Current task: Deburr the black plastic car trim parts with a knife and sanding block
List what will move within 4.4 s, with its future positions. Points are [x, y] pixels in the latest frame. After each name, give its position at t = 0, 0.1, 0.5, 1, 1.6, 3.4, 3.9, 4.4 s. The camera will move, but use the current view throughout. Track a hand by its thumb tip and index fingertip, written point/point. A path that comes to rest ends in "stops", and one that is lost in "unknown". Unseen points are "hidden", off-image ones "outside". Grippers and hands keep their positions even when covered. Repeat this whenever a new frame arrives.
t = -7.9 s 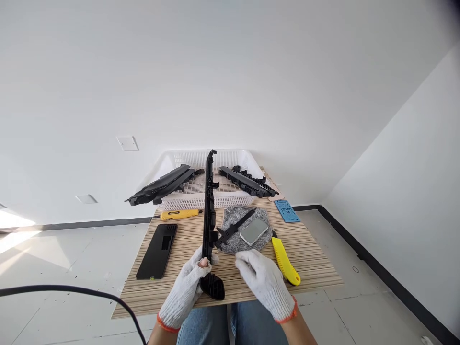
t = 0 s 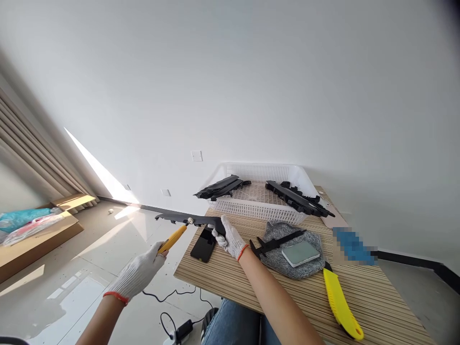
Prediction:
orange-yellow corded rotary tool: [172, 240] [170, 236] [153, 234] [165, 234] [179, 233] hidden hidden [194, 234]
left hand: [162, 249]/[164, 247] [160, 249]/[162, 247] [147, 243]/[147, 245] unknown
right hand: [222, 213]/[212, 228] [221, 213]/[212, 229] [217, 216]/[210, 229] [213, 221]/[212, 230] stops

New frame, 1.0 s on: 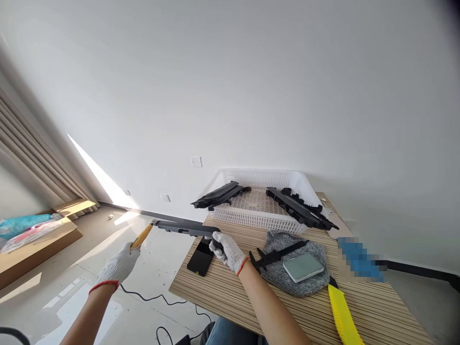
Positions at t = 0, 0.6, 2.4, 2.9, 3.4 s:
orange-yellow corded rotary tool: [161, 245] [176, 244] hidden hidden [191, 245]

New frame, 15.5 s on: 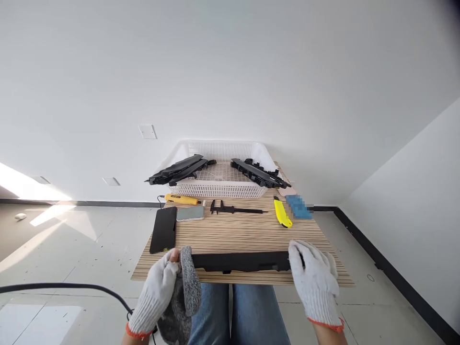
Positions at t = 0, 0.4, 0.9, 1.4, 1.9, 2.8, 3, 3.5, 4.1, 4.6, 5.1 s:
long black plastic trim part: [237, 262] [240, 258] [257, 263] [269, 257] [273, 258] [262, 254] [255, 253] [251, 253] [247, 255] [238, 253] [238, 241]
grey cloth: [183, 295] [191, 283] [194, 270] [248, 261] [264, 266] [253, 255] [245, 254] [247, 257] [249, 257] [272, 254] [244, 254]
left hand: [180, 253]/[179, 268] [180, 259]/[189, 255] [228, 268]/[236, 255] [284, 262]/[287, 250] [233, 243]/[249, 236] [220, 251]/[228, 241] [212, 256]/[220, 244] [212, 253]/[211, 238] [218, 244]/[210, 255] [210, 243]/[205, 257] [203, 243]/[203, 256]
right hand: [291, 250]/[287, 246] [300, 250]/[299, 244] [303, 251]/[300, 247] [302, 246]/[300, 252] [303, 246]/[298, 249] [237, 256]/[236, 241] [231, 259]/[228, 243] [244, 260]/[230, 253] [244, 266]/[234, 266] [252, 259]/[268, 240] [231, 262]/[231, 243]

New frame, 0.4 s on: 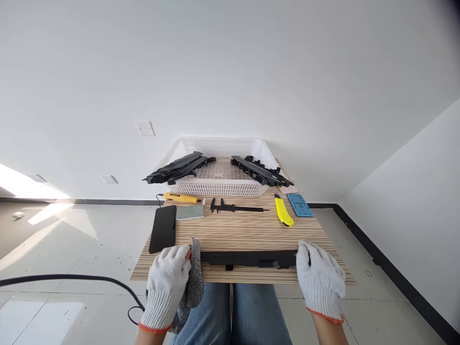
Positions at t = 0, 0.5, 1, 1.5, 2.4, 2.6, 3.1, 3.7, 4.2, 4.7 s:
long black plastic trim part: [241, 258] [258, 262] [271, 256] [275, 257] [264, 254] [257, 252] [253, 253] [248, 255] [239, 252] [239, 240]
grey cloth: [192, 283] [194, 270] [249, 260] [266, 266] [255, 255] [247, 254] [249, 257] [251, 257] [275, 254] [245, 254]
left hand: [180, 258]/[190, 254] [229, 268]/[237, 254] [285, 261]/[288, 249] [234, 243]/[251, 236] [220, 251]/[229, 241] [213, 256]/[220, 243] [213, 252]/[211, 237] [219, 244]/[211, 254] [211, 243]/[205, 256] [203, 243]/[203, 255]
right hand: [302, 250]/[300, 243] [304, 250]/[301, 246] [304, 245]/[302, 251] [305, 246]/[300, 248] [239, 256]/[237, 240] [232, 259]/[229, 242] [245, 260]/[231, 253] [246, 266]/[235, 266] [254, 258]/[270, 239] [232, 262]/[233, 243]

